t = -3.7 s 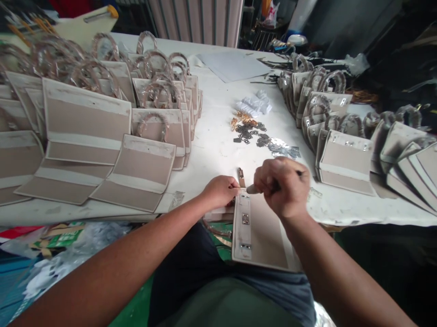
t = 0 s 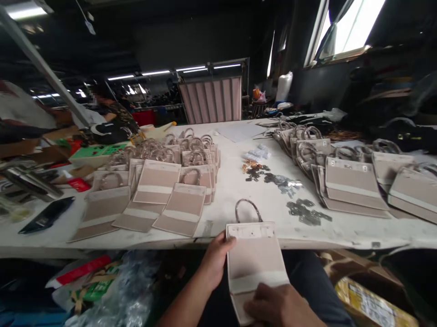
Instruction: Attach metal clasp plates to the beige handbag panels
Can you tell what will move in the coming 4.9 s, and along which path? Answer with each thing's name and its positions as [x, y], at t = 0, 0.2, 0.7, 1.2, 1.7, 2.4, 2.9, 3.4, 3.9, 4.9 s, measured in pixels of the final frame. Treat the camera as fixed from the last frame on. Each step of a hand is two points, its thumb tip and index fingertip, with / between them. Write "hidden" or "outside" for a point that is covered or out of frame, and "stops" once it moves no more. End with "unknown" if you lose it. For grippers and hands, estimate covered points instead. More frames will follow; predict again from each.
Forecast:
beige handbag panel with handle: [256, 268] [254, 279] [244, 254] [248, 248] stops
dark metal clasp plate: hidden hidden hidden hidden hidden hidden hidden [293, 202] [273, 234] [271, 242]
left hand: [239, 239]/[241, 231] [242, 236]/[246, 227] [254, 217]/[256, 216] [267, 220]/[270, 216] [261, 228]/[267, 221] [259, 231]/[265, 219] [259, 232]/[266, 219] [265, 236]/[266, 220] stops
right hand: outside/[249, 326] [272, 265]/[267, 250] [278, 261]/[283, 275] [290, 256]/[285, 255] [274, 230]/[270, 222] [272, 230]/[268, 221] [278, 217]/[275, 211] [293, 203]/[293, 200] [279, 232]/[276, 233] [275, 241]/[272, 240]

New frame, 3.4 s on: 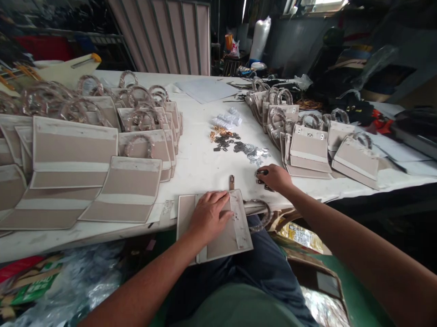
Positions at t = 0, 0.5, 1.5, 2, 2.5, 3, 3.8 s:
dark metal clasp plate: [259, 174] [237, 212] [234, 218] [235, 217] [236, 216] stops
silver metal backing plate: hidden hidden hidden hidden hidden [257, 160] [236, 186]
right hand: [258, 175]/[259, 172] [245, 208]/[242, 209] [240, 216]/[237, 214] [241, 216]/[238, 215] [241, 216]/[239, 213] [257, 162]/[259, 163] [241, 187]/[236, 184]

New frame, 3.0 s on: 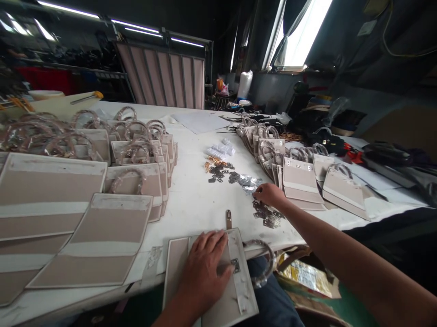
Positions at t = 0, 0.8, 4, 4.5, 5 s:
small metal hand tool: hidden hidden [222, 224] [239, 228] [246, 224]
silver metal backing plate: [255, 192] [237, 225] hidden [234, 235] [234, 235]
right hand: [255, 194]/[257, 195] [242, 227]/[236, 223] [201, 224]/[219, 235] [231, 212]/[242, 233] [236, 212]/[247, 231]

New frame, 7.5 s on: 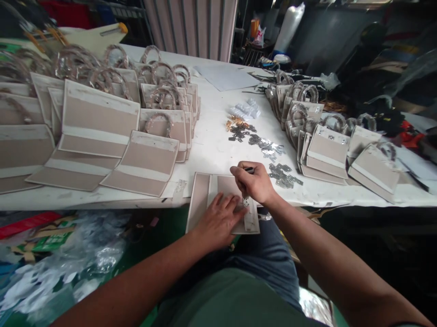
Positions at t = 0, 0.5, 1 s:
small metal hand tool: [246, 177] [254, 184] [270, 188]
right hand: [230, 170]/[241, 185] [247, 174]/[255, 191] [260, 176]/[266, 194]

